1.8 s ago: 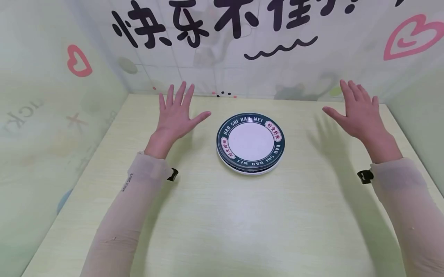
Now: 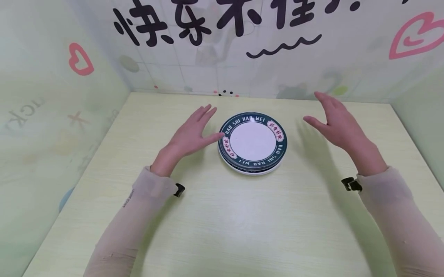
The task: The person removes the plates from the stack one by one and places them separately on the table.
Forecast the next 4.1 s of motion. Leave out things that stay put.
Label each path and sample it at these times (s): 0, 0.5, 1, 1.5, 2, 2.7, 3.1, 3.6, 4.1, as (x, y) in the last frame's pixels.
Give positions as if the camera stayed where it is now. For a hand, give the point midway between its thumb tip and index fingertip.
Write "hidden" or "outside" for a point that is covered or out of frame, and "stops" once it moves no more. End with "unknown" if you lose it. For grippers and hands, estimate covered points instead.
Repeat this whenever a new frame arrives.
white plate with green lettered rim: (253, 141) (253, 141) (253, 141) (253, 141) (254, 141) (255, 143) (256, 144) (260, 145) (264, 146)
left hand: (214, 121) (220, 131) (223, 141) (224, 143) unknown
right hand: (303, 105) (293, 110) (283, 115) (272, 124) (267, 133) (270, 133) (271, 136) (276, 135) (280, 136)

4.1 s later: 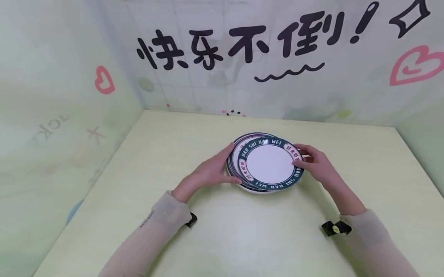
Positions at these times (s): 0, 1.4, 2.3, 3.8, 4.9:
white plate with green lettered rim: (271, 162) (276, 155) (298, 139) hidden hidden
right hand: (286, 153) (298, 148) (322, 139) unknown

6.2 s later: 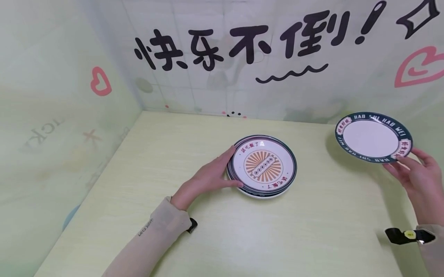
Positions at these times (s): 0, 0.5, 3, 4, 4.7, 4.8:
white plate with green lettered rim: (373, 138) (374, 139) hidden (380, 148) stops

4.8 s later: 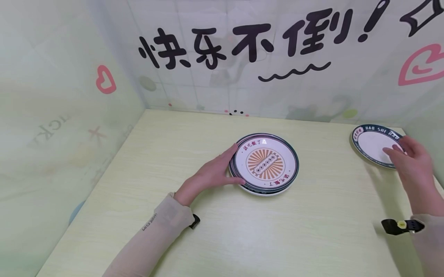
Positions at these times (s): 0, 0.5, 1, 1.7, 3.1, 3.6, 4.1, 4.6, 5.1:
right hand: (386, 141) (376, 139) (368, 137) (356, 137) (330, 144) (319, 147) (307, 148) (297, 150) (290, 152)

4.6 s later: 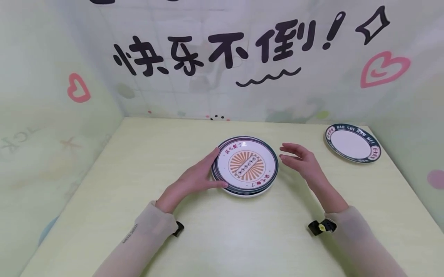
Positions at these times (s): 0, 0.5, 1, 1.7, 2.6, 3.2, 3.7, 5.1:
white plate with orange sunburst: (246, 165) (246, 165) (246, 164) (247, 165) (250, 165) (256, 164) (259, 164) (276, 147)
right hand: (276, 150) (269, 153) (267, 155) (266, 156) (270, 156) (276, 156) (278, 155) (297, 142)

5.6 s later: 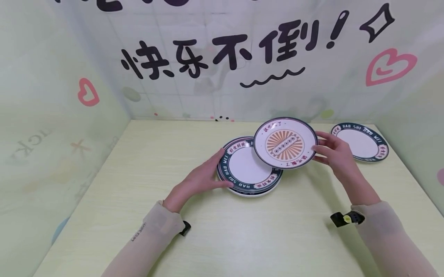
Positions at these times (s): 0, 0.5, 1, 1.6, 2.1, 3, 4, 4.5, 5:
white plate with orange sunburst: (285, 142) (290, 141) (295, 138) (301, 133) (304, 133) (303, 137) stops
right hand: (306, 139) (310, 137) (314, 136) (321, 134) (322, 136) (321, 141) (320, 145) (326, 143) (328, 139)

